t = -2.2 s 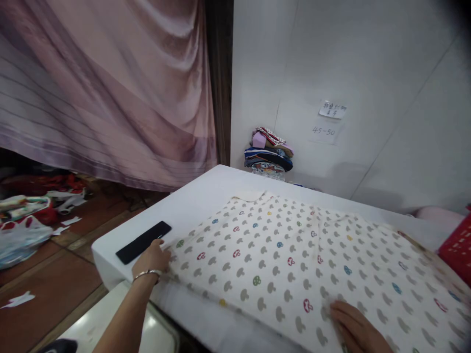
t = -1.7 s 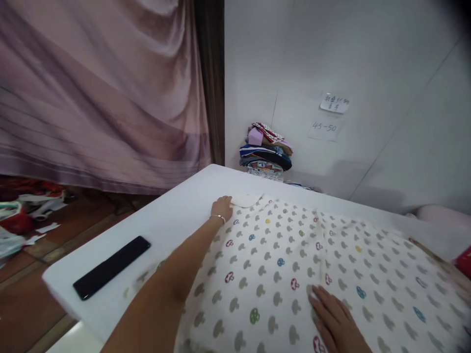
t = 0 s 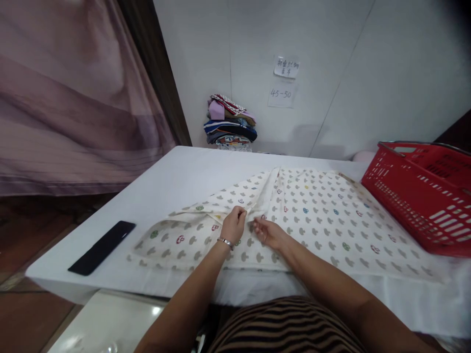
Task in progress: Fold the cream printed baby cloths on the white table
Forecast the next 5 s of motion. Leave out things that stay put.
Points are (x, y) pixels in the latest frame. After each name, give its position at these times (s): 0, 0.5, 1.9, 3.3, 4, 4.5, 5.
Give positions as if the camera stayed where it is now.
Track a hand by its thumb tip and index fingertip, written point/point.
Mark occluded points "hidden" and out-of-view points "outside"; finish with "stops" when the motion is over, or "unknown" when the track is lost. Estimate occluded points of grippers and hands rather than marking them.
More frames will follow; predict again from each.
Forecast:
cream mushroom-print baby cloth: (280, 216) (281, 217) (287, 218) (281, 226) stops
left hand: (244, 213)/(246, 215) (247, 220)/(248, 212) (251, 237)/(254, 222) (231, 267)/(245, 253) (231, 269)/(246, 261) (231, 269)/(244, 261) unknown
right hand: (255, 219)/(256, 220) (254, 226)/(257, 227) (255, 234)/(254, 237) unknown

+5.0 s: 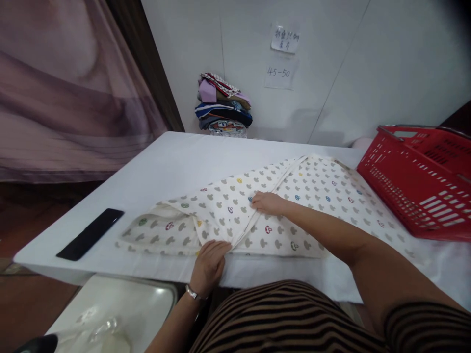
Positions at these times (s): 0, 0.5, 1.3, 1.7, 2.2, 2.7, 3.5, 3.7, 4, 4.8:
cream mushroom-print baby cloth: (271, 214) (272, 215) (273, 212) (272, 214) (254, 214) (252, 213) (255, 214) (257, 215) (261, 215) (268, 214)
right hand: (258, 209)/(253, 211) (263, 211)/(256, 213) (264, 215)/(256, 213) (259, 211)/(255, 211) (240, 231)/(235, 230) (242, 229)/(237, 225) (296, 204)/(291, 203) (296, 204)/(291, 203) (304, 207)/(296, 205) (275, 222)/(271, 222)

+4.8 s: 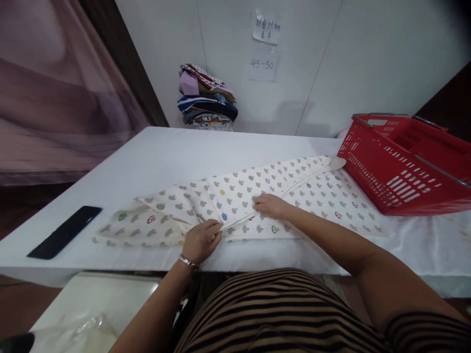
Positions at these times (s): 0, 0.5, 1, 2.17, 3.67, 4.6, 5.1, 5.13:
cream mushroom-print baby cloth: (250, 202) (253, 203) (253, 203) (239, 201) (240, 204) (244, 207) stops
left hand: (218, 231)/(223, 226) (219, 231)/(223, 226) (218, 232)/(223, 226) (215, 225)/(222, 210) (229, 222)/(233, 216) (231, 226)/(236, 221) stops
right hand: (257, 209)/(254, 210) (259, 209)/(254, 210) (258, 214)/(254, 215) (233, 218)/(227, 217) (301, 202)/(297, 202) (282, 210)/(275, 211) (283, 216)/(277, 215) (282, 217)/(277, 215)

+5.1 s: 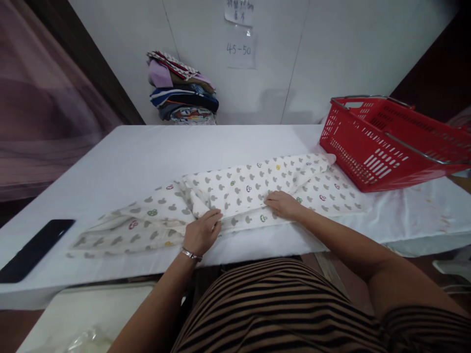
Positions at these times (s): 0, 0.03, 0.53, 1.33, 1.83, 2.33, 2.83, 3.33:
cream mushroom-print baby cloth: (232, 202) (232, 202) (231, 202) (234, 196) (239, 195) (242, 194) (228, 198) (230, 198)
left hand: (217, 221)/(222, 215) (217, 221)/(222, 215) (212, 213)/(216, 206) (240, 196)/(241, 182) (240, 189)/(239, 189) (227, 185)/(225, 184) (223, 200)/(222, 202) (223, 204)/(222, 206)
right hand: (270, 206)/(264, 206) (269, 206)/(264, 206) (268, 203)/(261, 202) (247, 194)/(240, 190) (258, 194)/(253, 187) (306, 190)/(301, 185) (304, 172)/(301, 164) (305, 208)/(302, 192)

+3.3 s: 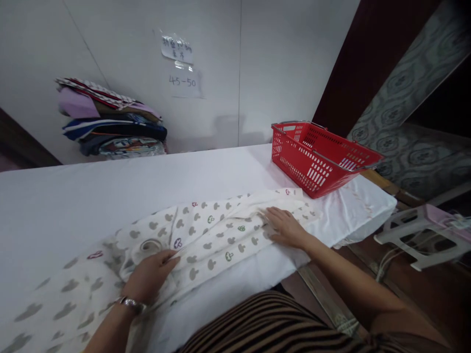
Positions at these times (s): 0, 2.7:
cream mushroom-print baby cloth: (188, 245) (148, 169)
left hand: (178, 257)/(180, 257) outside
right hand: (271, 231)/(266, 215) (270, 73)/(270, 75)

